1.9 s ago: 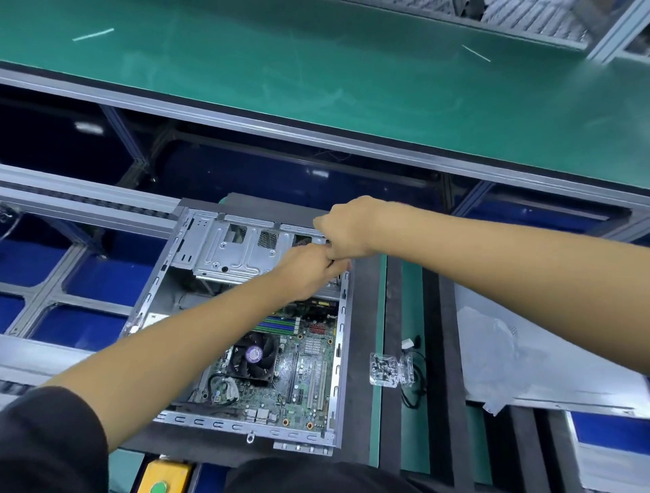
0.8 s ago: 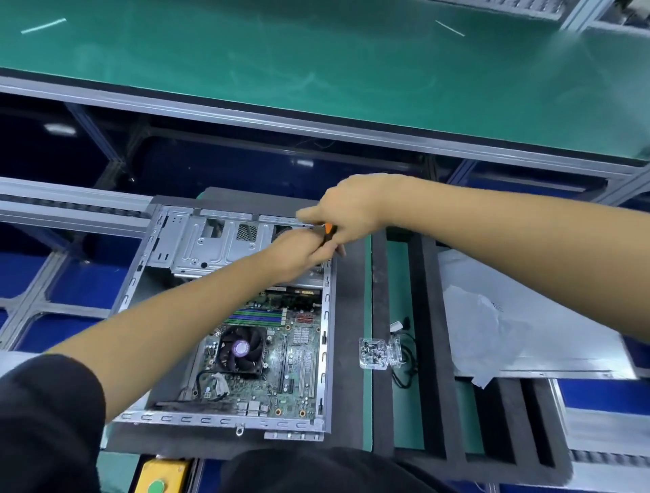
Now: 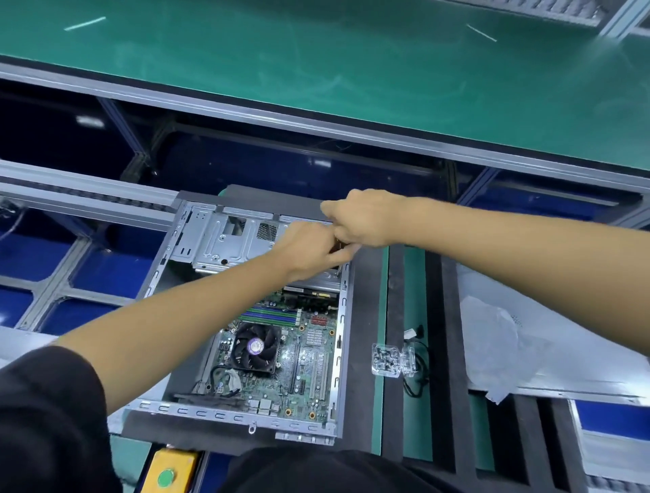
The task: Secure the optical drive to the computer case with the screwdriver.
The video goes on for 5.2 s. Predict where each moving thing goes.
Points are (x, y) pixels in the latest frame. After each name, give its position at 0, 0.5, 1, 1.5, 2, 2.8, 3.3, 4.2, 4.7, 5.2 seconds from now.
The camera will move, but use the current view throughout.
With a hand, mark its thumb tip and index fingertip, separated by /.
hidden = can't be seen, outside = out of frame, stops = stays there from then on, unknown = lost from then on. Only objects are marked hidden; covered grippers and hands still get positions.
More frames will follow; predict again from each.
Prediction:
orange and black screwdriver: (338, 245) (343, 244) (349, 243) (341, 238) (332, 233) (311, 276) (282, 282) (332, 199) (348, 201) (341, 211)
left hand: (353, 242)/(321, 260) (345, 248)/(327, 256) (345, 256)/(350, 250) (347, 256)/(328, 260) (290, 281)/(303, 269) (255, 300)/(261, 287) (241, 302)/(241, 295) (308, 238)/(306, 237) (341, 247)/(337, 244) (342, 256)/(335, 251)
right hand: (340, 227)/(342, 226) (339, 231)/(337, 227) (348, 247)/(335, 239) (333, 235)/(336, 233) (335, 228)/(341, 220) (335, 265)/(335, 252) (303, 269)/(304, 261) (338, 195)/(340, 194) (346, 195)/(351, 196) (343, 204)/(345, 204)

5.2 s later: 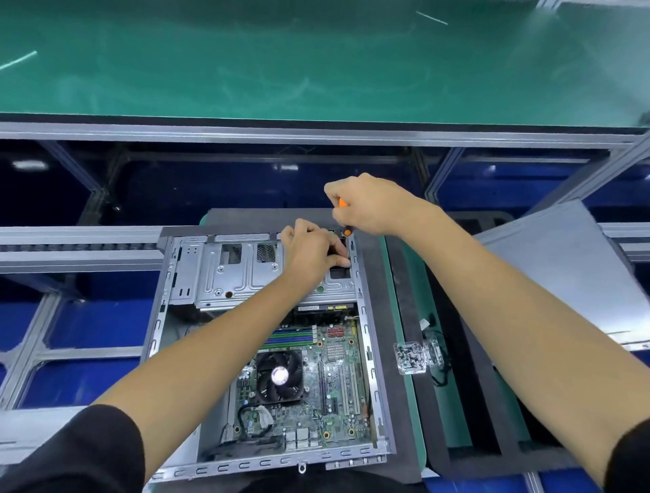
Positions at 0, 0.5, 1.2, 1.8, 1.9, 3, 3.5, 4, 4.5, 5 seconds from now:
orange and black screwdriver: (345, 220) (345, 227) (353, 219) (350, 220) (347, 223) (352, 223) (354, 224) (356, 232) (354, 223) (352, 222)
left hand: (349, 263)/(341, 260) (357, 249)/(341, 243) (361, 250)/(347, 221) (359, 244)/(352, 227) (360, 248)/(348, 232) (351, 254)/(351, 248) (353, 258)/(352, 252) (354, 257)/(348, 254) (362, 240)/(353, 237) (372, 243)/(360, 246)
right hand: (345, 212)/(348, 212) (339, 206)/(349, 207) (348, 221)/(352, 208) (348, 218)/(351, 212) (345, 220)/(349, 215) (355, 215)/(365, 209) (360, 210)/(361, 204) (359, 213)/(358, 207) (360, 216)/(347, 213) (366, 214)/(348, 210)

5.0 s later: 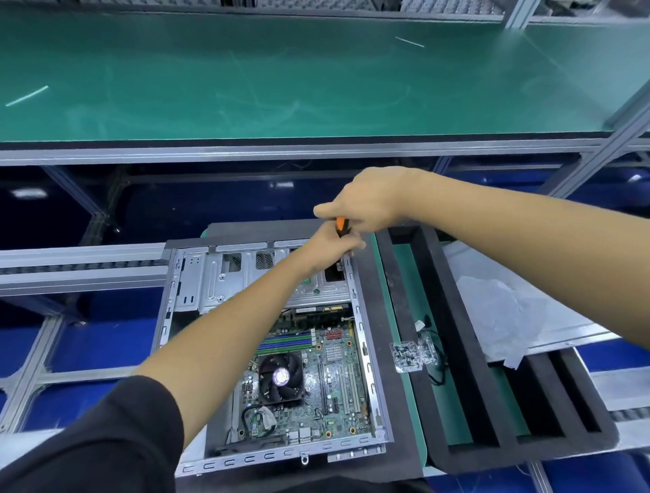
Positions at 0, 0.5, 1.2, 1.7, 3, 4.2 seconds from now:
orange and black screwdriver: (341, 226) (338, 220) (336, 231) (341, 230) (351, 237) (351, 240)
left hand: (362, 245)/(351, 248) (364, 236)/(358, 235) (361, 244)/(351, 243) (363, 250)/(351, 249) (367, 246)/(357, 243) (364, 240)/(356, 236)
right hand: (354, 217)/(337, 214) (343, 216)/(333, 205) (346, 220)/(333, 217) (344, 223)/(336, 216) (345, 220)/(344, 213) (339, 223)/(334, 218)

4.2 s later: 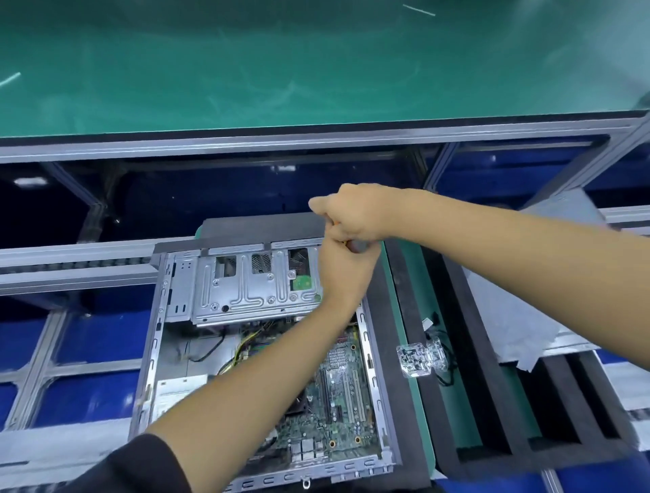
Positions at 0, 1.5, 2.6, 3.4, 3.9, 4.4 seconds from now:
orange and black screwdriver: (354, 245) (354, 264) hidden (360, 264) (445, 370) (435, 376)
left hand: (369, 244)/(360, 239) (367, 251)/(359, 249) (352, 246)/(348, 230) (375, 252)/(383, 247) (414, 335)/(403, 323) (371, 343)/(374, 345)
right hand: (341, 227)/(335, 221) (342, 222)/(349, 222) (322, 228)/(327, 224) (344, 220)/(359, 218) (475, 327)/(470, 334) (456, 356)/(442, 346)

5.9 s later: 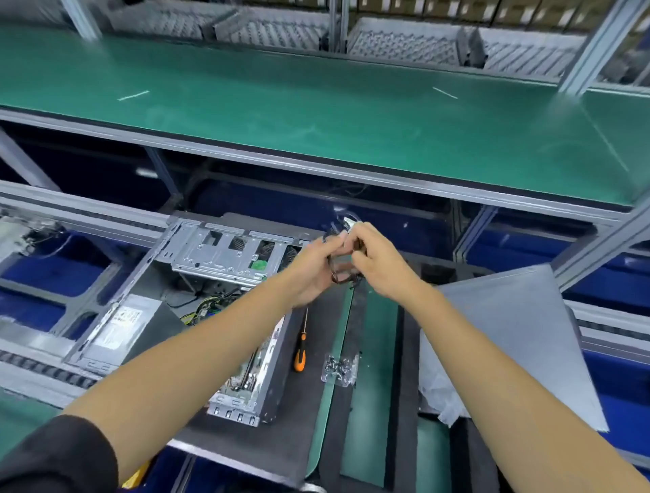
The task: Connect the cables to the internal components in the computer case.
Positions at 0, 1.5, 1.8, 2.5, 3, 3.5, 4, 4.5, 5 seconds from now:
black SATA data cable with white tag: (344, 254) (261, 257) (249, 267) (218, 306) (221, 311) (247, 322) (255, 328) stops
left hand: (349, 235)/(361, 242) (182, 271)/(170, 250) (220, 266)/(244, 286) (201, 282)/(213, 282) (216, 294)/(222, 301) (251, 305)/(257, 312) (263, 302)/(270, 308) (260, 300)/(267, 306) (261, 304)/(269, 313)
right hand: (357, 256)/(349, 254) (273, 253)/(271, 247) (249, 271)/(256, 267) (236, 334)/(242, 307) (225, 312)/(229, 300) (255, 323)/(238, 324) (256, 332)/(240, 338) (255, 332)/(239, 339) (258, 332)/(243, 333)

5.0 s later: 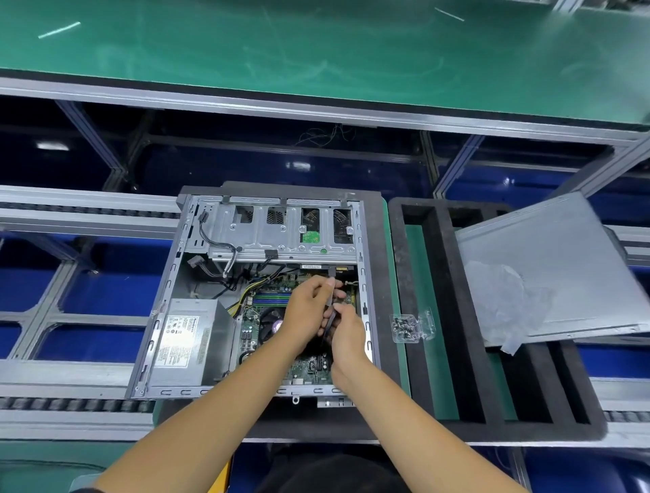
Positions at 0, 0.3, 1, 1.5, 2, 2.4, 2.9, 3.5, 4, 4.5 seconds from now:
black SATA data cable with white tag: (330, 307) (331, 305) (325, 300) (335, 287) (336, 280) (335, 281) (337, 281) (335, 280) stops
left hand: (329, 278)/(338, 286) (330, 274)/(337, 286) (314, 312)/(311, 319) (343, 316)/(340, 310) (337, 308)/(351, 289) (344, 295)/(344, 289) (350, 292)/(342, 285) (340, 301)/(346, 291) (344, 296)/(340, 292) (348, 299)/(343, 293)
right hand: (335, 308)/(322, 313) (338, 309)/(322, 311) (322, 310)/(329, 293) (364, 252)/(356, 257) (362, 236)/(363, 241) stops

